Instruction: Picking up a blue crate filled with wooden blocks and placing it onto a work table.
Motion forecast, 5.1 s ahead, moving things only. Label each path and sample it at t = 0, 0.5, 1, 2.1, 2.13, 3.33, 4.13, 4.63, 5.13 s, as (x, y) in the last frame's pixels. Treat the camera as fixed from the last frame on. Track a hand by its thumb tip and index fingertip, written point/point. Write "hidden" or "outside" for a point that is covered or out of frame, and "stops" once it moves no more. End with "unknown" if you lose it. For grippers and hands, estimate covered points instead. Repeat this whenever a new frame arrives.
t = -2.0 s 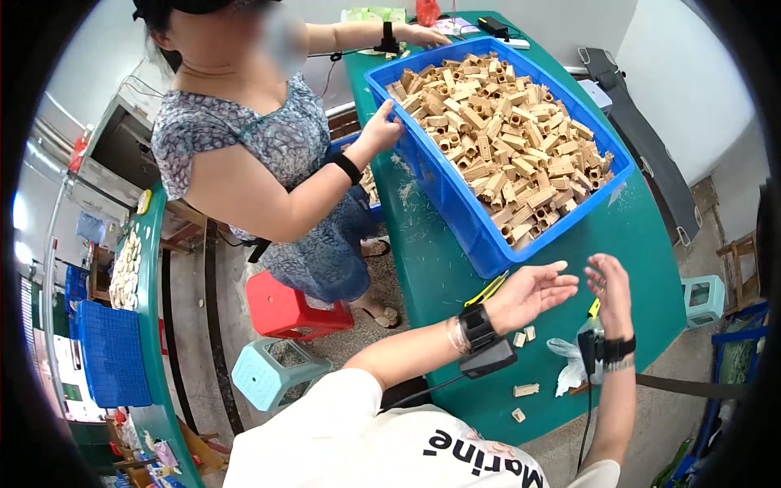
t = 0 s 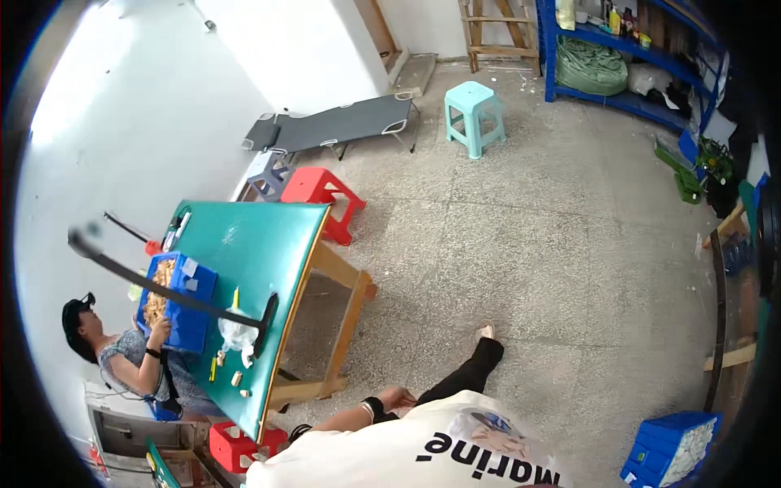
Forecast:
left hand: (410, 393)/(414, 399) (459, 233)/(465, 236) (455, 224)/(463, 217) (350, 219)/(343, 225) (353, 219)/(346, 226) (341, 222)/(348, 245) (331, 222)/(349, 227) (359, 188)/(368, 190) (337, 177)/(335, 182)
right hand: (520, 438)/(518, 440) (562, 342)/(562, 343) (561, 182)/(563, 194) (427, 171)/(429, 172) (413, 171)/(415, 173) (231, 233)/(224, 237) (197, 251)/(199, 257) (192, 256)/(190, 261) unknown

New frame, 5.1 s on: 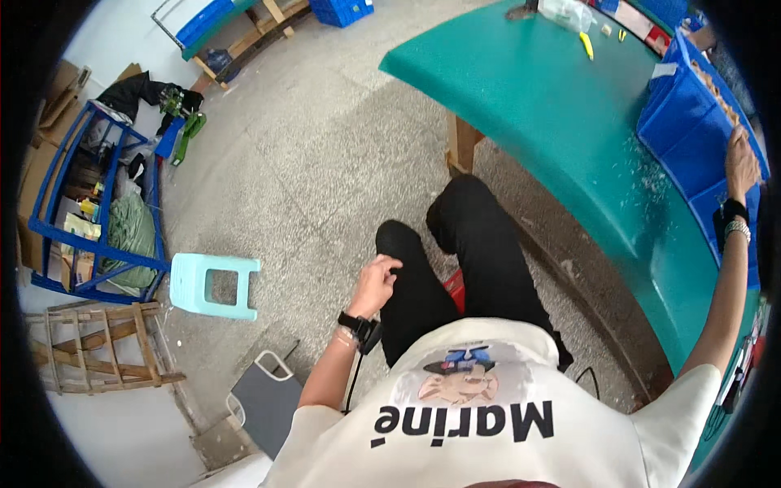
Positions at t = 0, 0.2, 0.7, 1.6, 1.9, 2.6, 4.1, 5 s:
left hand: (394, 277)/(401, 265) (391, 282)/(406, 273) (403, 256)/(418, 249) (433, 243)/(439, 240) (437, 240)/(442, 237) (433, 249)/(437, 247) (437, 258)/(423, 219) (439, 252)/(425, 212)

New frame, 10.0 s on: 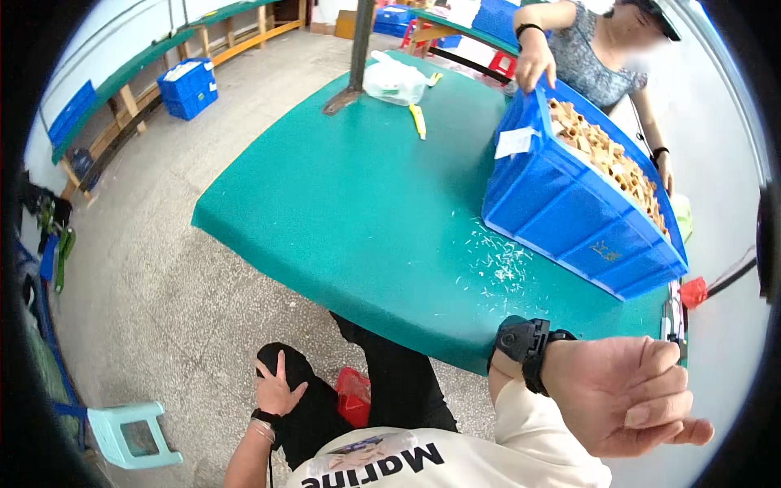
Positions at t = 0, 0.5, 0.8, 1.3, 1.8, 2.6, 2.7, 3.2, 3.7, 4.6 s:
blue plastic crate of wooden blocks: (583, 189) (583, 189) (583, 189) (583, 189) (583, 189) (583, 189) (583, 189) (583, 189) (583, 189) (629, 146)
right hand: (671, 433)/(703, 422) (685, 404)/(682, 404) (623, 198)/(631, 178) (559, 335)/(562, 325) (554, 321)/(559, 308) (561, 295)/(565, 281) (566, 292)/(570, 277) (562, 265)/(567, 250) (575, 248)/(587, 229) (580, 129)/(584, 136)

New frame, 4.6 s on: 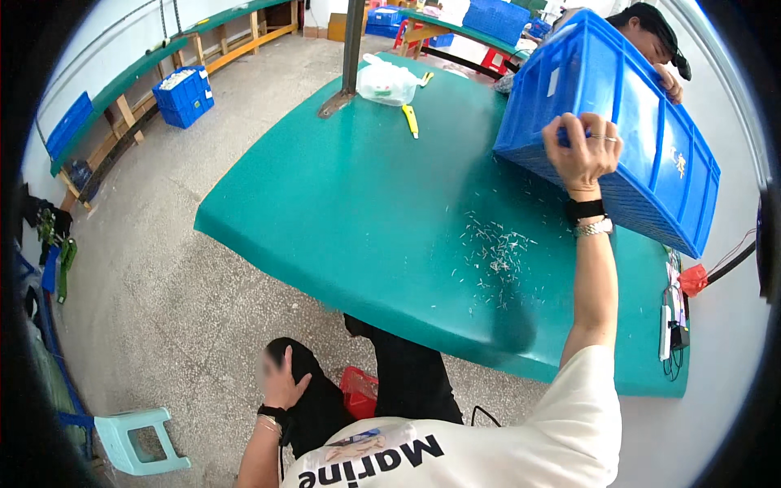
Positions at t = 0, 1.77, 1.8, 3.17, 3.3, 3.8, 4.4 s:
blue plastic crate of wooden blocks: (613, 134) (607, 182) (606, 181) (622, 163) stops
right hand: (563, 121)/(567, 127) (701, 128)/(700, 129) (699, 126)/(699, 127) outside (628, 460)/(635, 479) (628, 455)/(630, 448) outside/(550, 473)

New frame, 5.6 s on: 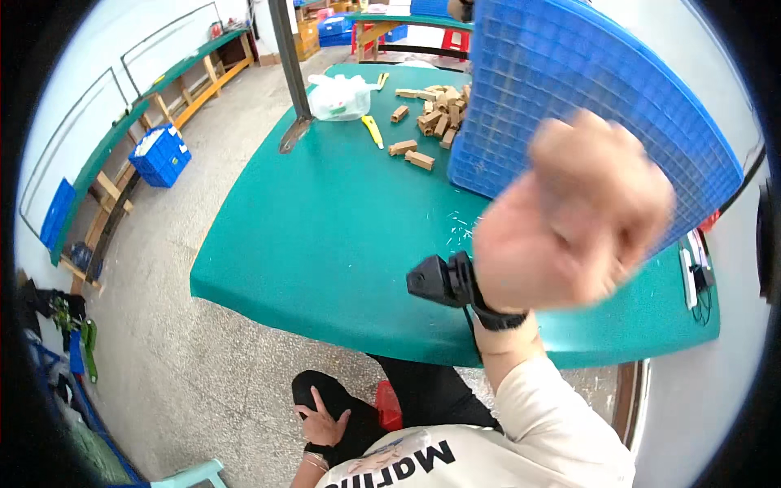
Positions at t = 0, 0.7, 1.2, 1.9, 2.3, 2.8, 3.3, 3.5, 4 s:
left hand: (346, 416)/(306, 390) (344, 421)/(301, 397) (341, 423)/(299, 400) stops
right hand: (587, 204)/(575, 242) outside outside outside outside outside outside outside outside

